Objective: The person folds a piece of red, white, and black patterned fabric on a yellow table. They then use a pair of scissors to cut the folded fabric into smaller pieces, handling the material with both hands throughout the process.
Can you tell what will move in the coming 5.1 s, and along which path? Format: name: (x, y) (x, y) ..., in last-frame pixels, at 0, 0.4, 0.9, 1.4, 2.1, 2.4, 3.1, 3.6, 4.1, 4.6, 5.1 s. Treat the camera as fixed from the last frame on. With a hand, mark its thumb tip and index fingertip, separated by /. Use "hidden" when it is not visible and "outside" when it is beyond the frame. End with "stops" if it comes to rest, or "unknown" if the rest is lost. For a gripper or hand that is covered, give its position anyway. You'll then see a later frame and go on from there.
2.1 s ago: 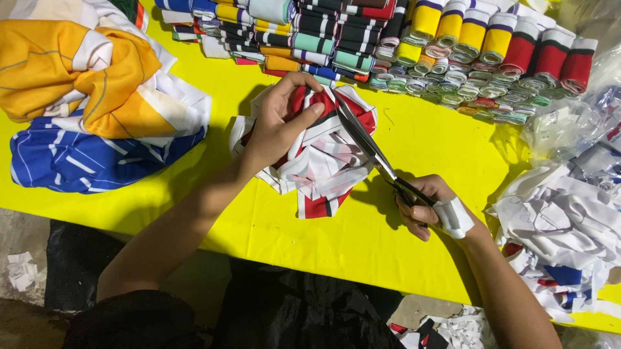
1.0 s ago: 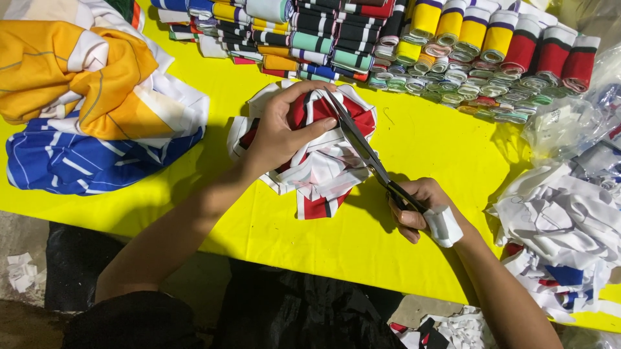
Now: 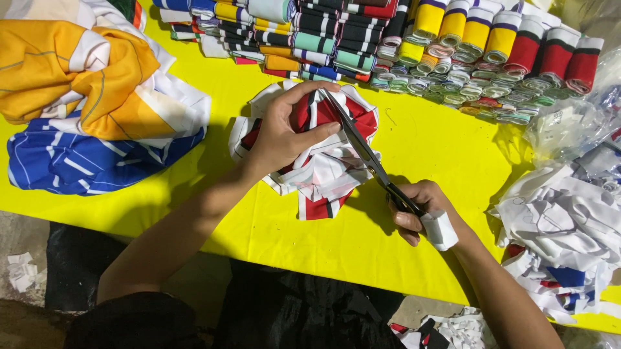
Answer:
left hand: (341, 132)/(338, 89) (343, 132)/(339, 90) (342, 131)/(337, 88) (342, 132)/(338, 86) (343, 135)/(342, 89) (342, 134)/(343, 89) (333, 124)/(339, 85) (331, 116)/(335, 87) (334, 116)/(339, 89) (332, 117)/(326, 84) (331, 117)/(318, 92)
right hand: (390, 214)/(399, 224) (388, 214)/(397, 224) (385, 211)/(396, 225) (388, 211)/(397, 223) (390, 215)/(397, 225) (387, 213)/(393, 225) (389, 214)/(396, 226) (400, 220)/(407, 228) (402, 220)/(406, 227) stops

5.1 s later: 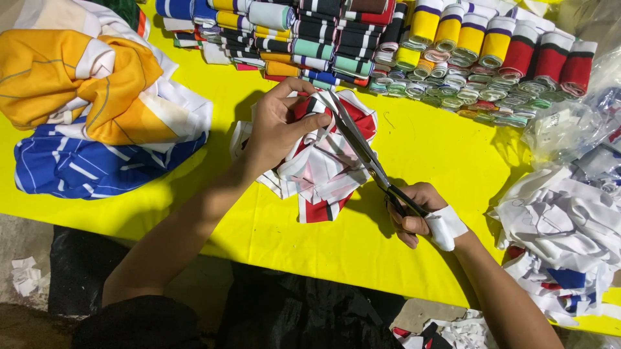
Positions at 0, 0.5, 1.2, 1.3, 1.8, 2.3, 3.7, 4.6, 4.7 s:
left hand: (329, 120)/(317, 96) (332, 124)/(319, 94) (324, 119)/(324, 104) (324, 123)/(325, 112) (322, 129)/(324, 117) (330, 125)/(326, 113) stops
right hand: (403, 222)/(403, 230) (401, 222)/(403, 229) (407, 225)/(411, 232) (407, 225)/(411, 232) (411, 231)/(406, 232) (401, 227)/(406, 232) (392, 222)/(402, 234) stops

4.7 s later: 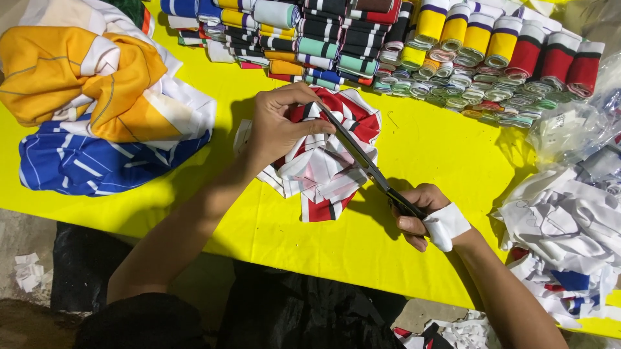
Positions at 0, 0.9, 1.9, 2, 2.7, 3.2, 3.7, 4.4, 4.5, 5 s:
red, white and black patterned fabric: (316, 152) (317, 153) (320, 152) (318, 152) (318, 152) (316, 159) (315, 161) (338, 159) (332, 154) (337, 148)
large black scissors: (375, 174) (374, 175) (393, 158) (397, 157) (406, 156) (407, 153) (467, 182) stops
left hand: (336, 124)/(327, 110) (338, 125)/(330, 107) (315, 100)/(320, 87) (303, 89)/(310, 82) (306, 94)/(305, 82) (333, 121)/(336, 111) (350, 138)/(360, 112) (339, 147)/(336, 148) (340, 134)/(348, 132) (352, 170)/(338, 170)
right hand: (395, 221)/(403, 233) (393, 221)/(401, 234) (390, 210)/(414, 206) (395, 206)/(419, 201) (416, 200)/(429, 183) (429, 199)/(431, 168) (355, 164)/(357, 160) (426, 130)/(416, 131) (389, 160)/(405, 122) (401, 141)/(422, 107)

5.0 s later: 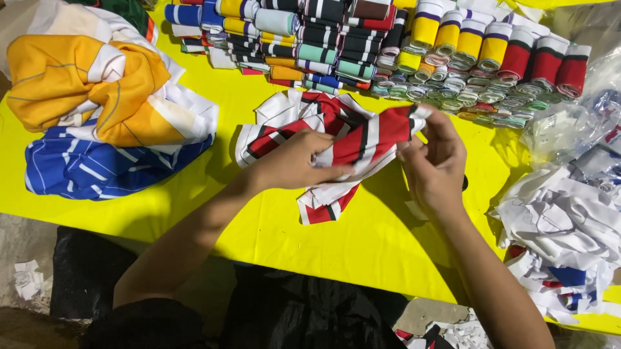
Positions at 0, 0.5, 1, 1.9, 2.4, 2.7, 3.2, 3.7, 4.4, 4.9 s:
red, white and black patterned fabric: (335, 150) (330, 145) (337, 152) (336, 141) (335, 144) (337, 140) (344, 140) (340, 136) (325, 123) (310, 116)
left hand: (350, 171)/(337, 171) (364, 151)/(347, 157) (353, 200)/(336, 175) (349, 139)/(366, 128) (324, 119)/(337, 106) (340, 171)/(341, 146) (348, 153)/(339, 134) (355, 143)/(331, 117) (317, 101)/(302, 102) (295, 71)/(268, 68)
right hand: (397, 142)/(416, 109) (348, 169)/(355, 170) (388, 147)/(387, 130) (344, 176)/(358, 155) (393, 147)/(378, 149) (356, 168)/(370, 135) (389, 144)/(414, 120) (357, 173)/(370, 151) (346, 174)/(346, 160) (394, 173)/(376, 146)

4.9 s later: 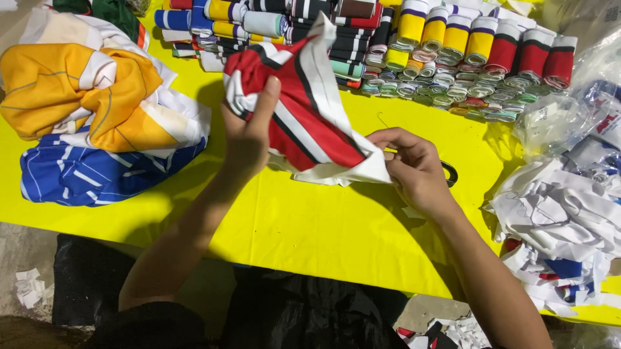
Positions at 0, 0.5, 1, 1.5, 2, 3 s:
red, white and black patterned fabric: (301, 116) (312, 143) (300, 135) (303, 140) (308, 126) (298, 123)
large black scissors: (449, 174) (449, 174) (449, 174) (449, 174) (449, 174) (431, 145)
left hand: (283, 71)/(258, 69) (319, 107)/(289, 126) (304, 190)/(318, 213) (325, 195)/(284, 174) (355, 148)/(364, 120) (264, 98)/(233, 63)
right hand: (386, 171)/(368, 143) (356, 188)/(344, 190) (349, 193)/(333, 147) (361, 196)/(344, 173) (382, 172)/(378, 165) (406, 153)/(412, 137)

